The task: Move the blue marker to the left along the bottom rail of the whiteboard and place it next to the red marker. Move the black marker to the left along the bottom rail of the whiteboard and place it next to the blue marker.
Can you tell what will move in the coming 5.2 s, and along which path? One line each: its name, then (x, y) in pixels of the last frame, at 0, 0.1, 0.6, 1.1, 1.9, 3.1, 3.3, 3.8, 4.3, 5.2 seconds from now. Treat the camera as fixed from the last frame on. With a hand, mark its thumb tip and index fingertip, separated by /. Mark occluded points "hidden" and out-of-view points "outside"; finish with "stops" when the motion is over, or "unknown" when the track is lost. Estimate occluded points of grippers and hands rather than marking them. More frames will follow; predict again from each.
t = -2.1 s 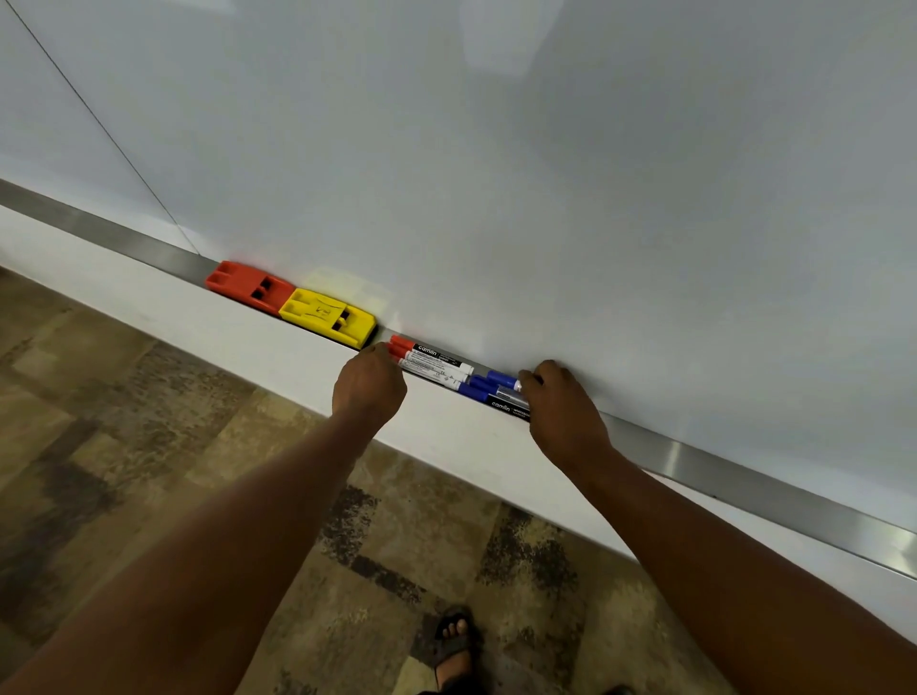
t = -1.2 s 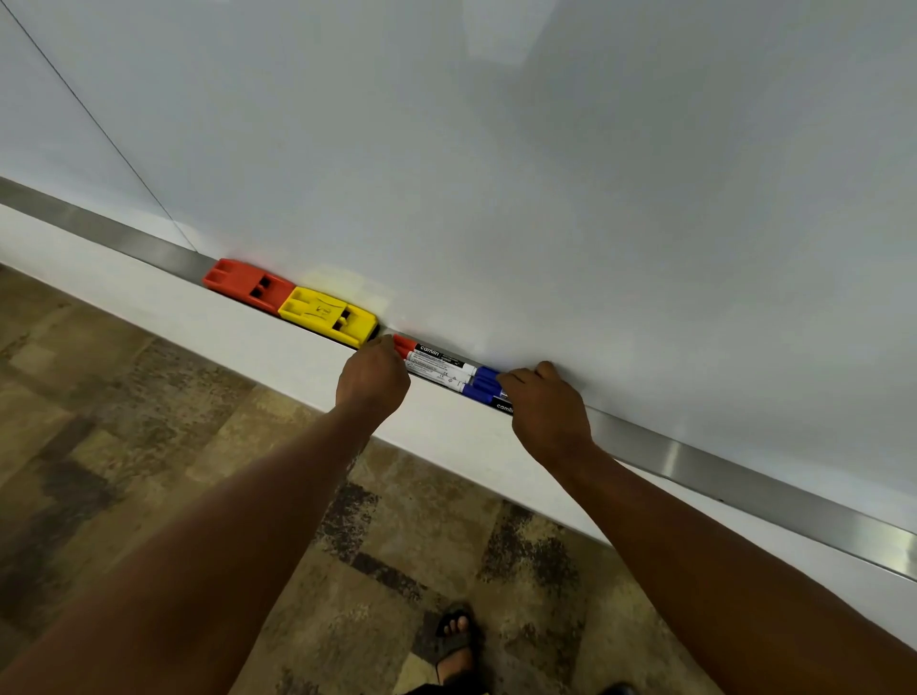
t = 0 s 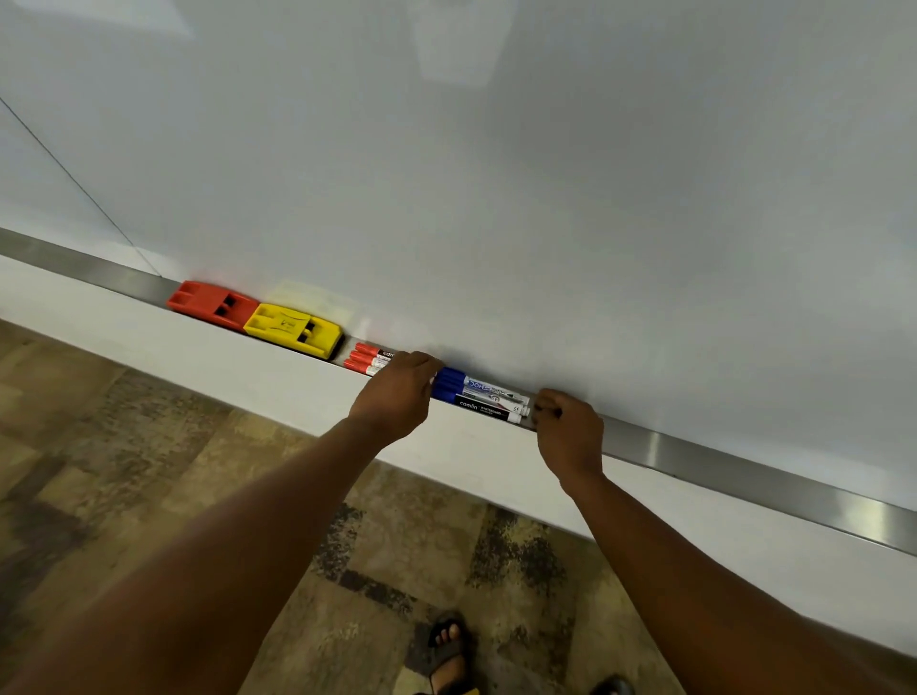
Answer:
left hand: (422, 381)/(438, 361) (430, 387)/(453, 367) (396, 369)/(411, 358) (437, 377)/(446, 379) (758, 467)/(756, 461) outside outside outside outside outside
right hand: (548, 416)/(534, 417) (547, 415)/(538, 413) (541, 413)/(533, 397) (580, 416)/(571, 405) outside/(910, 502) outside outside outside outside outside

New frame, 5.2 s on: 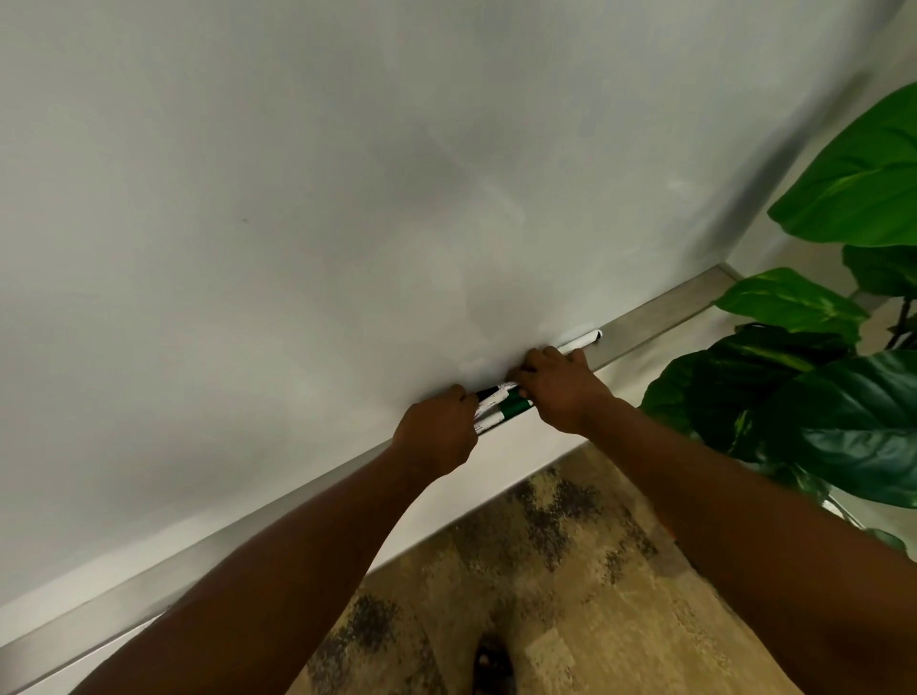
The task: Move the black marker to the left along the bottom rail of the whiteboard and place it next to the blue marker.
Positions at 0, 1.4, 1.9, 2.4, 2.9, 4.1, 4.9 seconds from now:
single black-capped marker: (484, 404) (446, 426) (348, 478) (148, 582) (55, 668) (12, 684) (12, 684)
pair of black-capped markers: (530, 370) (576, 348) (409, 430) (174, 553) (6, 655) outside outside
left hand: (469, 422)/(471, 407) (434, 445)/(438, 425) (332, 499)/(343, 468) (108, 621)/(139, 565) outside/(36, 654) outside outside
right hand: (529, 388)/(511, 377) (604, 355)/(591, 339) (447, 424)/(434, 411) (245, 529)/(229, 517) (117, 610)/(88, 609) (63, 641)/(43, 641) (70, 659)/(27, 661)

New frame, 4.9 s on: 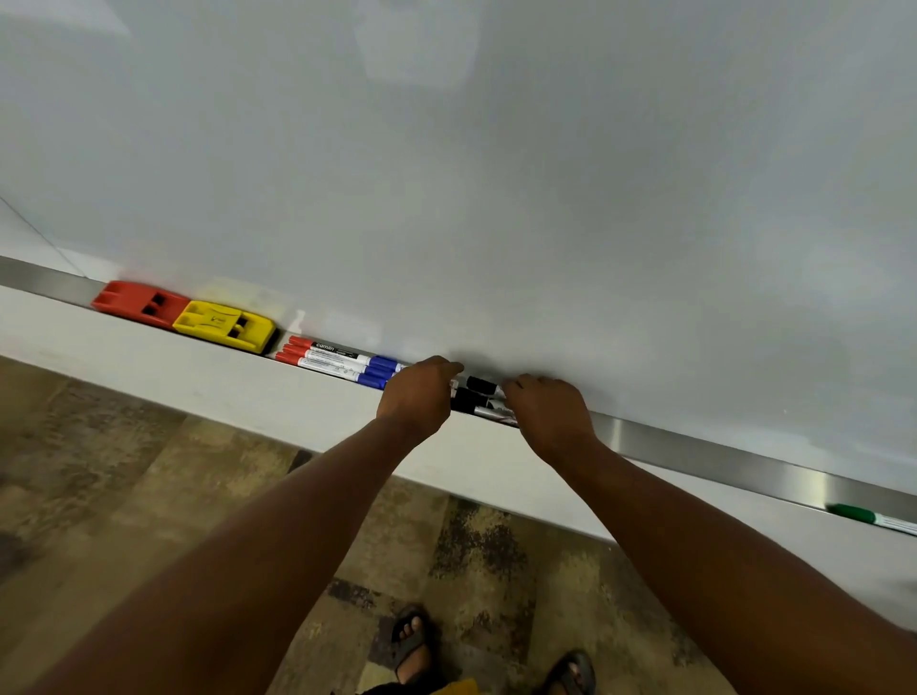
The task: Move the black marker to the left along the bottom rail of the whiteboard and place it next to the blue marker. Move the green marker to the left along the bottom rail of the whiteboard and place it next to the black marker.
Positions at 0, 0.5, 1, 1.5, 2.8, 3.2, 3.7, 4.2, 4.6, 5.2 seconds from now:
single black-capped marker: (491, 411) (490, 411) (489, 411) (505, 417) (525, 422) stops
pair of black-capped markers: (500, 394) (491, 395) (492, 395) (511, 403) (530, 407) stops
single green-capped marker: (888, 522) (888, 522) (888, 522) (888, 522) (899, 525) (902, 528) (849, 503) (681, 443) (610, 447) (592, 441)
pair of green-capped markers: outside outside outside outside outside outside (903, 497) (705, 439) (633, 423) (587, 426)
left hand: (435, 391)/(460, 362) (444, 387)/(464, 366) (448, 390)/(467, 376) (470, 386)/(476, 389) (906, 522)/(900, 509) (910, 525)/(896, 516) (856, 508)/(849, 496) (655, 441)/(667, 434) (582, 441)/(592, 431) (500, 408)/(520, 385)
right hand: (538, 428)/(519, 408) (522, 411)/(509, 397) (525, 421)/(509, 409) (572, 428)/(558, 409) outside outside outside (758, 467)/(739, 436) (676, 448)/(656, 424) (628, 441)/(606, 428)

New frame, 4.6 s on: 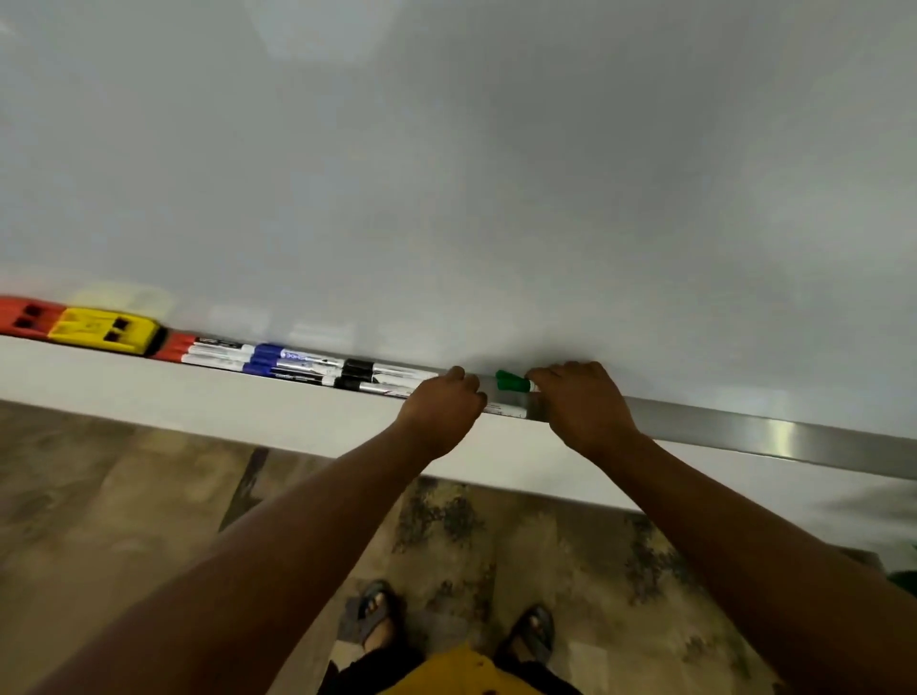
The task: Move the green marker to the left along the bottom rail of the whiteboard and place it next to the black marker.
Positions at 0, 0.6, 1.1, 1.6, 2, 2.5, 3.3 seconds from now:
single green-capped marker: (491, 407) (474, 404) (460, 401) (466, 403) (463, 402) (478, 403) (477, 404)
pair of green-capped markers: (529, 383) (475, 391) (438, 386) (451, 388) (443, 387) (467, 389) (462, 391)
left hand: (459, 405)/(473, 394) (377, 381)/(400, 357) (375, 389)/(399, 369) (382, 395)/(406, 371) (374, 394)/(397, 372) (384, 393)/(407, 365) (381, 393)/(400, 366)
right hand: (548, 401)/(530, 380) (506, 399)/(488, 389) (477, 389)/(461, 372) (496, 393)/(486, 382) (482, 390)/(469, 382) (538, 399)/(534, 403) (533, 401)/(520, 397)

